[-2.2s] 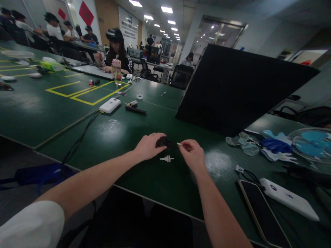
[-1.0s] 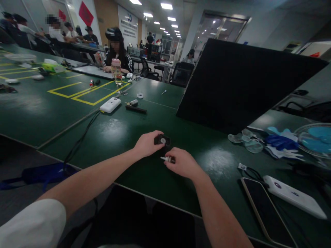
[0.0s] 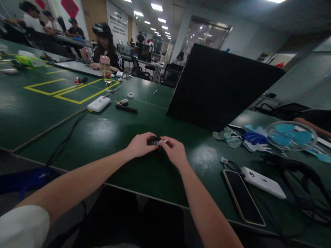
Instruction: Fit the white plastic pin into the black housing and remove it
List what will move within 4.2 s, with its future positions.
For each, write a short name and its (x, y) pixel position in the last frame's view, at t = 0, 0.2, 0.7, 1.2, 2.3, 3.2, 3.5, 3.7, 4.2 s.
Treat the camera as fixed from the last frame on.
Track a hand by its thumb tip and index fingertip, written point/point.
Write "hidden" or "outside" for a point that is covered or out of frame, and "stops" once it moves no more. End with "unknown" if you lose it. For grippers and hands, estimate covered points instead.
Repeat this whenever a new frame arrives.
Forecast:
black plastic housing: (153, 141) (153, 141) (150, 139) (122, 129) (141, 125) (143, 125) (150, 136) (151, 137) (151, 140)
white plastic pin: (162, 142) (161, 141) (158, 140) (129, 131) hidden hidden hidden hidden hidden
small white round gear: (156, 143) (156, 142) (152, 140) hidden hidden (160, 149) hidden hidden hidden
left hand: (157, 146)/(156, 138) (157, 146)/(157, 137) (153, 144)/(153, 134) (124, 134)/(127, 124) (143, 127)/(140, 122) (144, 128)/(142, 121) (150, 140)/(151, 130) (150, 141)/(151, 132) (154, 146)/(155, 136)
right hand: (161, 143)/(160, 139) (165, 141)/(163, 139) (209, 137)/(189, 133) (210, 136)/(188, 131) (213, 137)/(192, 133) (156, 149)/(156, 144) (162, 146)/(159, 142) (163, 144)/(159, 140) (157, 141)/(153, 139)

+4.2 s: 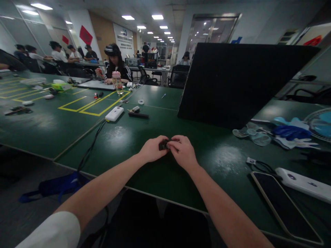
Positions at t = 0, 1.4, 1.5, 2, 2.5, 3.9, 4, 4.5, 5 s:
black plastic housing: (164, 144) (166, 144) (166, 144) (165, 143) (165, 144) (140, 127) (145, 130) (150, 140) (150, 142)
small white round gear: hidden (169, 146) (169, 145) (167, 144) (165, 144) (134, 151) stops
left hand: (168, 150)/(168, 140) (170, 149)/(168, 141) (169, 149)/(168, 141) (169, 147)/(169, 139) (167, 148)/(167, 139) (141, 128)/(138, 124) (147, 132)/(144, 127) (151, 142)/(150, 135) (151, 141)/(150, 136)
right hand: (171, 145)/(167, 143) (176, 141)/(175, 139) (178, 140)/(177, 136) (175, 143)/(173, 140) (235, 140)/(219, 137) (226, 136)/(208, 135) stops

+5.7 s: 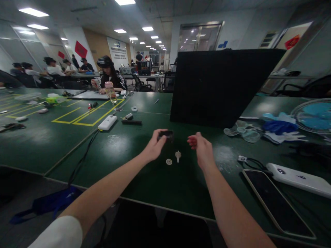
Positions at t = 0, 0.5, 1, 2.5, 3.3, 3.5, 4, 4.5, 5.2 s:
black plastic housing: (165, 134) (156, 146) (157, 151) (157, 151) (133, 141) (116, 140) (117, 132) (182, 152) (153, 141)
white plastic pin: (178, 156) hidden hidden (166, 152) (139, 140) (119, 140) (173, 161) stops
small white round gear: (169, 162) (166, 154) (159, 151) (159, 152) hidden hidden hidden hidden (172, 153)
left hand: (165, 138)/(167, 133) (156, 150)/(157, 140) (158, 155)/(159, 145) (161, 156)/(161, 147) (135, 145)/(135, 136) (118, 143)/(123, 137) (122, 131)/(120, 127) (183, 156)/(181, 146) (154, 144)/(152, 135)
right hand: (198, 135)/(188, 140) (166, 155)/(166, 154) (178, 145)/(180, 142) (165, 152)/(165, 150) (215, 136)/(196, 136) (212, 135)/(193, 135) (211, 134)/(193, 135) (215, 135)/(195, 136) (171, 152)/(173, 152)

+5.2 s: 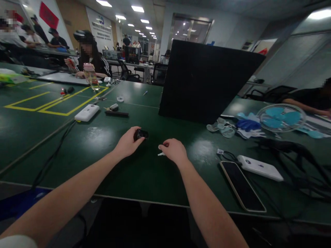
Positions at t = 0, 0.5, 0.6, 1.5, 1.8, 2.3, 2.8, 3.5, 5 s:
black plastic housing: (141, 134) (146, 139) (146, 140) (146, 141) (147, 143) (145, 142) (144, 142) hidden (148, 121)
white plastic pin: (161, 154) (161, 154) (161, 154) (167, 150) (159, 139) (153, 142) (153, 142) (107, 131) hidden
small white round gear: (160, 147) (160, 147) (161, 146) (146, 141) (148, 144) (148, 143) (147, 143) hidden (151, 156)
left hand: (142, 138)/(140, 129) (145, 143)/(145, 133) (145, 144)/(146, 134) (146, 145)/(146, 136) (148, 148)/(147, 138) (149, 148)/(149, 138) (147, 147)/(146, 138) (99, 129)/(105, 125) (148, 122)/(148, 120)
right hand: (160, 146)/(162, 146) (160, 146)/(161, 145) (160, 146)/(160, 144) (167, 153)/(162, 150) (159, 139)/(160, 136) (153, 143)/(155, 140) (208, 133)/(190, 129) (204, 131)/(184, 128) (166, 140)/(167, 139)

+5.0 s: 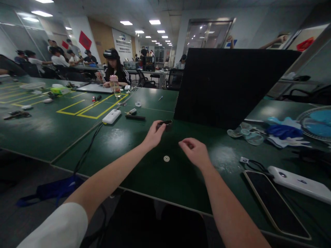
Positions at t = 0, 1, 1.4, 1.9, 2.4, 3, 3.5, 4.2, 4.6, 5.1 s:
black plastic housing: (164, 125) (161, 145) (160, 145) (160, 144) (160, 144) (151, 139) (121, 134) (139, 131) (189, 149) (153, 134)
white plastic pin: hidden (185, 144) (184, 148) (169, 144) (169, 145) (160, 139) (126, 133) hidden hidden (175, 147)
small white round gear: (167, 158) (162, 146) (161, 145) (163, 146) (163, 145) hidden hidden hidden hidden (173, 158)
left hand: (164, 126)/(164, 124) (162, 151)/(163, 141) (161, 149)/(162, 139) (165, 149)/(164, 141) (164, 149)/(163, 140) (154, 142)/(152, 134) (120, 137)/(127, 130) (144, 131)/(140, 127) (194, 155)/(191, 145) (156, 135)/(154, 126)
right hand: (182, 143)/(182, 143) (179, 144)/(178, 142) (184, 149)/(181, 145) (168, 143)/(166, 141) (186, 136)/(179, 134) (221, 138)/(203, 136) (217, 136)/(198, 134) (218, 135)/(196, 134) (229, 138)/(205, 135) (167, 159)/(174, 157)

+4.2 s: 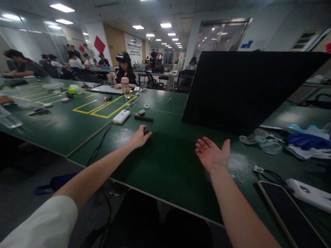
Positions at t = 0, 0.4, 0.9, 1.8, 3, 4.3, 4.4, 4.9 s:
black plastic housing: (147, 132) (198, 153) (161, 135) (170, 149) (167, 147) (126, 129) (125, 128) (130, 126)
white plastic pin: hidden hidden (183, 150) hidden (176, 148) (130, 133) (129, 134) hidden
small white round gear: hidden hidden (180, 161) (172, 149) (170, 148) hidden hidden hidden
left hand: (151, 132)/(148, 127) (202, 159)/(199, 149) (164, 137)/(162, 128) (171, 155)/(173, 144) (171, 152)/(170, 143) (124, 137)/(130, 130) (122, 136)/(128, 130) (131, 125)/(129, 122)
right hand: (229, 141)/(205, 138) (242, 144)/(215, 139) (175, 162)/(181, 160) (181, 147)/(179, 145) (175, 150)/(174, 144) (222, 141)/(203, 140) (221, 141)/(203, 140) (219, 140)/(202, 139)

